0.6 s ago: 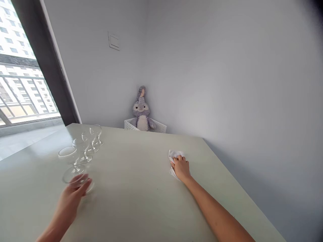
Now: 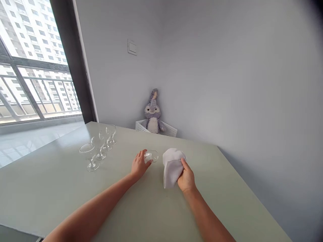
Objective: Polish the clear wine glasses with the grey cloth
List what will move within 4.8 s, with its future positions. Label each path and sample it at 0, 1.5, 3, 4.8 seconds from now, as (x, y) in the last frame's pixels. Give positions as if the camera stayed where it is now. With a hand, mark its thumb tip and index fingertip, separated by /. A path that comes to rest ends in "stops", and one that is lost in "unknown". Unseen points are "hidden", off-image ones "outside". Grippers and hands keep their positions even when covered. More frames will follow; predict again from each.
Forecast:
grey cloth: (172, 167) (164, 185) (163, 182) (155, 176)
clear wine glass: (149, 157) (160, 170) (159, 169) (167, 160)
left hand: (150, 160)/(147, 152) (157, 174)/(156, 172) (157, 173)/(155, 171) unknown
right hand: (181, 159)/(176, 158) (165, 176)/(162, 175) (165, 173)/(161, 173) (162, 169)/(159, 167)

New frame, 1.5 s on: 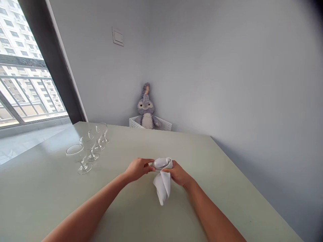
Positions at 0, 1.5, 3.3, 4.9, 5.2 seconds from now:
grey cloth: (163, 178) (161, 176) (152, 170) hidden (149, 201)
clear wine glass: (157, 164) (157, 162) (163, 153) (140, 148) (136, 147)
right hand: (163, 170)/(160, 169) (163, 166)/(159, 167) (159, 162)/(156, 161) unknown

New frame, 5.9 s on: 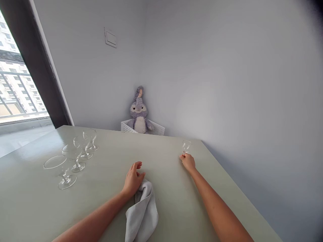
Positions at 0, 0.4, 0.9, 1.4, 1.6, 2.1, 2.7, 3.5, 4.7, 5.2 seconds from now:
grey cloth: (142, 212) (142, 212) (141, 218) (148, 199) (156, 206) (155, 164) (150, 187) (160, 195) (156, 163) (159, 161)
clear wine glass: (60, 171) (60, 171) (60, 171) (61, 169) (63, 173) (134, 161) (144, 169) (146, 179) (146, 171) (155, 158)
left hand: (142, 173)/(142, 165) (142, 173)/(142, 166) (128, 169)/(127, 163) (74, 172)/(55, 170) (78, 172)/(67, 169) (137, 166)/(133, 153) (145, 174)/(147, 163) (146, 174)/(147, 183) (143, 176)/(143, 175) (150, 166)/(150, 154)
right hand: (181, 156)/(181, 159) (185, 154)/(185, 154) (148, 185)/(157, 196) (151, 182)/(149, 179) (153, 175)/(152, 180) (153, 169)/(154, 162) (152, 171)/(148, 172) (157, 184)/(158, 185) (153, 170)/(146, 163) (164, 159)/(157, 161)

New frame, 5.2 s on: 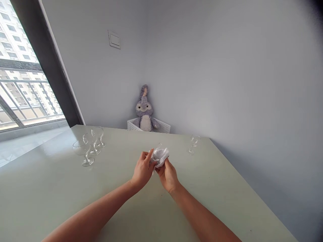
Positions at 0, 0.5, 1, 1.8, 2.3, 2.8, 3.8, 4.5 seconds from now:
grey cloth: (161, 157) (149, 176) (160, 160) (148, 190) (150, 199) (150, 199) (141, 188) (164, 158)
clear wine glass: (157, 154) (155, 158) (138, 150) (137, 148) (160, 154) (184, 144) (183, 146) (183, 146)
clear wine glass: (84, 152) (84, 152) (84, 152) (84, 152) (84, 152) (84, 152) (83, 150) (132, 150)
left hand: (153, 162)/(153, 150) (156, 163)/(157, 154) (145, 149)/(144, 150) (145, 148)/(137, 142) (160, 165)/(154, 148) (143, 173)/(144, 164) (93, 153)/(78, 152) (133, 157)/(131, 150)
right hand: (166, 155)/(160, 157) (156, 167)/(153, 166) (164, 158)/(162, 159) (152, 170)/(148, 175) (161, 160)/(160, 163) (182, 150)/(181, 153) (146, 175)/(147, 177) (170, 156)/(170, 152)

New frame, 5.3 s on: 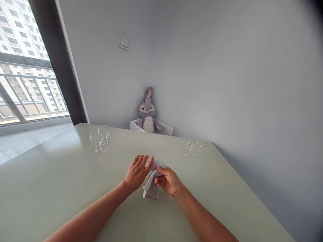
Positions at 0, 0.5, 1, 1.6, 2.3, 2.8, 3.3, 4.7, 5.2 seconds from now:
grey cloth: (153, 180) (162, 190) (168, 197) (169, 186) (162, 172) (157, 164) (155, 180) (145, 196) (145, 196)
clear wine glass: (150, 167) (154, 185) (158, 194) (160, 187) (158, 178) (163, 156) (151, 159) (177, 150) (182, 146)
left hand: (146, 166)/(153, 160) (158, 191)/(159, 186) (157, 190)/(154, 201) (154, 187)/(155, 191) (149, 182)/(153, 174) (151, 166)/(155, 156) (154, 163)/(153, 156) (148, 167)/(145, 153) (144, 171)/(142, 158)
right hand: (157, 166)/(153, 170) (164, 186)/(160, 193) (172, 210)/(171, 214) (175, 193)/(172, 195) (165, 165)/(160, 168) (159, 163)/(154, 161) (160, 166)/(157, 173) (173, 156)/(172, 160) (179, 152)/(178, 155)

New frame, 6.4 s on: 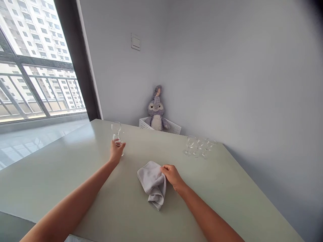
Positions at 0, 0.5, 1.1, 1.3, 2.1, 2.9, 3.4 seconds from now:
grey cloth: (153, 183) (192, 171) (164, 172) (163, 173) (168, 180) (170, 188) (173, 179)
clear wine glass: (119, 143) (156, 154) (158, 165) (159, 166) (165, 172) (163, 185) (162, 183)
left hand: (125, 143)/(119, 139) (157, 160)/(154, 147) (158, 171)/(163, 159) (157, 167)/(164, 159) (164, 177)/(166, 168) (161, 184)/(159, 195) (158, 185)/(154, 193)
right hand: (160, 166)/(164, 174) (192, 167)/(193, 174) (162, 174)/(159, 168) (167, 167)/(164, 167) (176, 172)/(170, 177) (173, 196)/(169, 197) (178, 191)/(171, 188)

